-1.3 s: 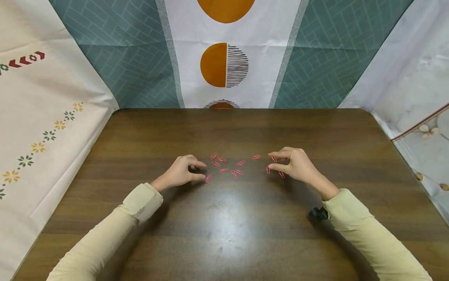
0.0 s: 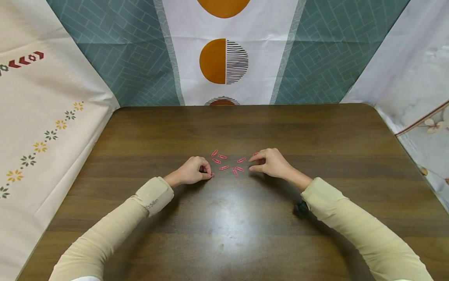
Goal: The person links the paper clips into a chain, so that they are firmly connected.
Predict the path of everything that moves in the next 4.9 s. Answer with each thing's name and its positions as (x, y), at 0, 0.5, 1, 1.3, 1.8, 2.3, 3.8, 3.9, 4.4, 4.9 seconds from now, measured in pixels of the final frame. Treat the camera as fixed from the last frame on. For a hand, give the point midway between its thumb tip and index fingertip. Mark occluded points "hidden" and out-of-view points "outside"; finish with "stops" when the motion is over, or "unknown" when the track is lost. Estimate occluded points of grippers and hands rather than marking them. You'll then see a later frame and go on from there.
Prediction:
pink paper clip: (211, 176) (211, 171) (210, 164) (211, 164) (212, 165) (213, 163) (223, 163) (223, 163) (225, 161) (229, 160)
pink paper clip: (240, 169) (240, 169) (240, 169) (239, 168) (239, 169) (241, 164) (243, 162) (243, 162) (241, 162) (236, 160)
left hand: (207, 177) (207, 173) (206, 167) (206, 167) (208, 167) (210, 164) (221, 161) (220, 161) (222, 160) (224, 162)
right hand: (248, 167) (243, 169) (240, 169) (239, 170) (241, 172) (244, 168) (245, 165) (245, 164) (242, 164) (238, 163)

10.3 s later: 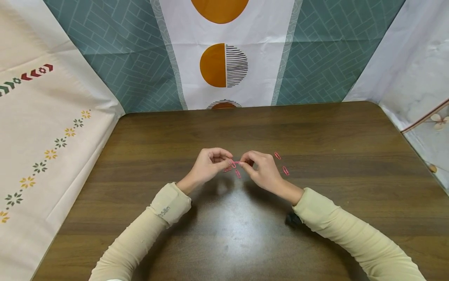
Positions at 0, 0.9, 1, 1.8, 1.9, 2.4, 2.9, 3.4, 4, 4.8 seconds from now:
left hand: (230, 161) (231, 167) (230, 168) (227, 173) (227, 173) (228, 168) (228, 171) (227, 170) (234, 168) (233, 167)

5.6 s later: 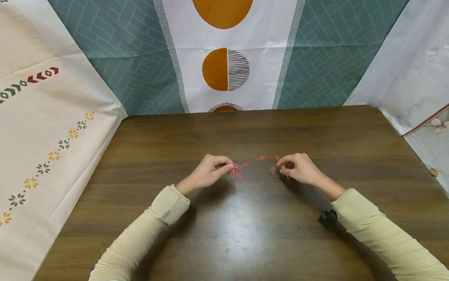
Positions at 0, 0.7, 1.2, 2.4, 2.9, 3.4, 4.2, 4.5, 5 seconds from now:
pink paper clip: (288, 175) (287, 174) (284, 176) (274, 167) (270, 164) (261, 163) (251, 165) stops
left hand: (231, 170) (232, 170) (233, 171) (234, 170) (236, 170) (238, 171) stops
right hand: (278, 170) (284, 174) (283, 175) (271, 167) (267, 164) (261, 164) (253, 169) stops

